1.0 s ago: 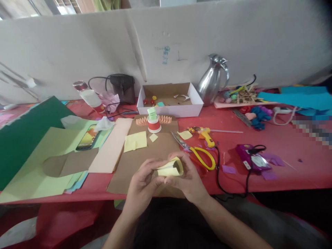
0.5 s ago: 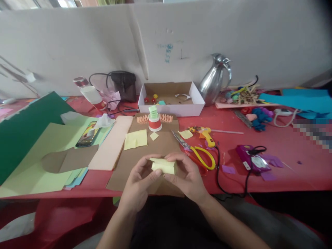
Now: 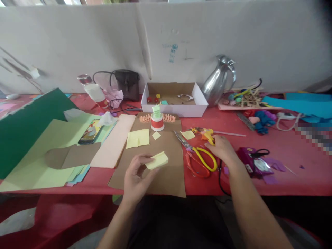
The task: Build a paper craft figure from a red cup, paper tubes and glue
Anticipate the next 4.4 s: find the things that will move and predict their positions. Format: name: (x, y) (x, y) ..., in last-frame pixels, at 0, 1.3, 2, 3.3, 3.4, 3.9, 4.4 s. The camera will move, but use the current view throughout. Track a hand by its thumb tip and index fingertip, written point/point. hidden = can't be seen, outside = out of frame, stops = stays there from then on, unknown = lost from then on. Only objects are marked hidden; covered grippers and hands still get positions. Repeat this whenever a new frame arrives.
yellow paper tube: (157, 161) (152, 156) (151, 157) (158, 159) stops
yellow hot glue gun: (207, 135) (178, 159) (174, 159) (211, 133) (210, 135) (213, 138) (213, 138)
left hand: (157, 169)/(153, 162) (156, 159)/(150, 154) (155, 160)/(150, 155) (157, 163)/(154, 159) (157, 164)/(154, 159) (155, 164)/(157, 160) (154, 170)/(158, 163)
right hand: (208, 142)/(210, 139) (181, 170)/(178, 160) (178, 168)/(176, 159) (213, 136)/(213, 141) (212, 138)/(213, 138) (167, 163)/(163, 163) (166, 165)/(163, 164)

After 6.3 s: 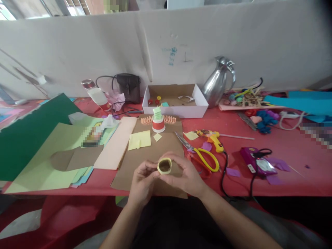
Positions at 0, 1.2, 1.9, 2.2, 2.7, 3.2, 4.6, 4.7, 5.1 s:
yellow paper tube: (165, 166) (161, 163) (151, 159) (147, 157) (152, 159) (153, 161) (142, 163) stops
scissors with red and yellow handles: (192, 149) (192, 149) (195, 153) (200, 170) (187, 179) (191, 184) (182, 189) (182, 189) (183, 186)
left hand: (161, 171)/(156, 170) (160, 165)/(160, 159) (147, 162)/(143, 158) (146, 159)/(139, 150) (153, 165)/(141, 155) (153, 166)/(142, 156) (146, 167)/(125, 159) (146, 168)/(125, 160) (146, 170)/(124, 161)
right hand: (160, 176)/(160, 165) (165, 170)/(163, 159) (202, 163)/(199, 150) (198, 193)/(198, 163) (187, 192)/(185, 169) (190, 198)/(182, 175) (182, 205)/(175, 192) (183, 204)/(175, 190) (183, 205)/(176, 181)

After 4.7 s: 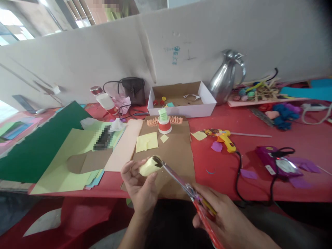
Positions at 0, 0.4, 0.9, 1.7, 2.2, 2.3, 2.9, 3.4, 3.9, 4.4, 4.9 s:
yellow paper tube: (150, 165) (150, 167) (153, 167) (157, 166) (161, 168) (161, 170) (162, 173) (164, 172) (159, 164) (157, 163) (161, 164)
scissors with red and yellow handles: (193, 193) (193, 190) (195, 192) (202, 180) (206, 179) (206, 181) (205, 175) (207, 176) (201, 181) (201, 167) (198, 156)
left hand: (155, 170)/(133, 163) (155, 173)/(133, 164) (154, 173)/(136, 160) (154, 172)/(150, 155) (155, 173)/(154, 156) (155, 174)/(154, 156) (159, 173)/(164, 167) (160, 168)/(162, 167) (158, 168)/(152, 158) (156, 168)/(149, 157) (165, 168)/(153, 155)
right hand: (194, 209)/(185, 194) (194, 209)/(186, 184) (197, 205)/(186, 188) (202, 198)/(194, 171) (206, 192)/(198, 170) (208, 190)/(200, 170) (206, 192)/(197, 169) (206, 188)/(197, 168) (201, 192)/(195, 174) (200, 176)/(198, 167) (206, 162)/(200, 154)

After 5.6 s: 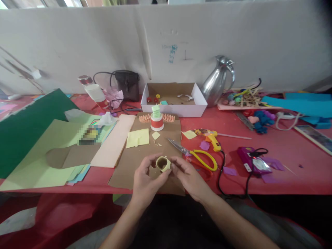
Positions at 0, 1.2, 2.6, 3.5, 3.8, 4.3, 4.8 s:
yellow paper tube: (163, 165) (146, 162) (157, 161) (157, 162) (157, 161) (155, 160) (157, 158)
scissors with red and yellow handles: (188, 154) (187, 153) (185, 161) stops
left hand: (167, 170)/(161, 155) (147, 163)/(147, 154) (162, 165)/(163, 159) (163, 164)/(163, 159) (162, 165)/(163, 162) (160, 163)/(162, 154) (161, 162)/(159, 156)
right hand: (169, 165)/(163, 162) (196, 163)/(192, 153) (163, 155)/(163, 157) (158, 156)/(159, 155) (161, 155)/(159, 158) (161, 156)/(163, 156) (160, 160)/(162, 156)

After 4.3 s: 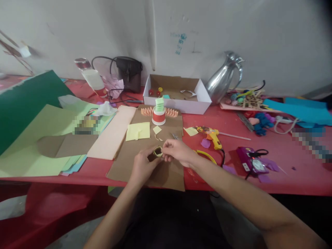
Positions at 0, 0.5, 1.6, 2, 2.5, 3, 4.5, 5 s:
yellow paper tube: (156, 154) (157, 152) (162, 153) stops
left hand: (161, 157)/(162, 148) (162, 157)/(159, 150) (162, 158)/(160, 151) (161, 156)/(163, 150) (163, 158)/(164, 149) (163, 158)/(161, 148) (163, 156)/(157, 146) (163, 157)/(157, 141)

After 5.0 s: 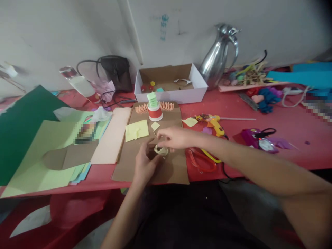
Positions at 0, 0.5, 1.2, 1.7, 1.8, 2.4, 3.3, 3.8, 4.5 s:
yellow paper tube: (161, 150) (158, 149) (158, 151) (151, 149) stops
yellow hot glue gun: (214, 123) (214, 123) (214, 123) (212, 120) (210, 119) (192, 142) (184, 149) (188, 143) (208, 127)
left hand: (163, 153)/(155, 139) (155, 151)/(156, 143) (160, 159)/(156, 152) (146, 154)/(146, 146) (146, 155)/(145, 145) (151, 155)/(151, 148) (154, 156)/(157, 148) (154, 156)/(152, 148) (151, 152)/(146, 148)
right hand: (158, 146)/(158, 144) (162, 162)/(163, 140) (202, 130)/(205, 123) (211, 126)/(214, 128) (213, 124)/(215, 127) (197, 154)/(194, 141) (187, 159)/(184, 148) (191, 155)/(188, 143) (210, 136)/(211, 131)

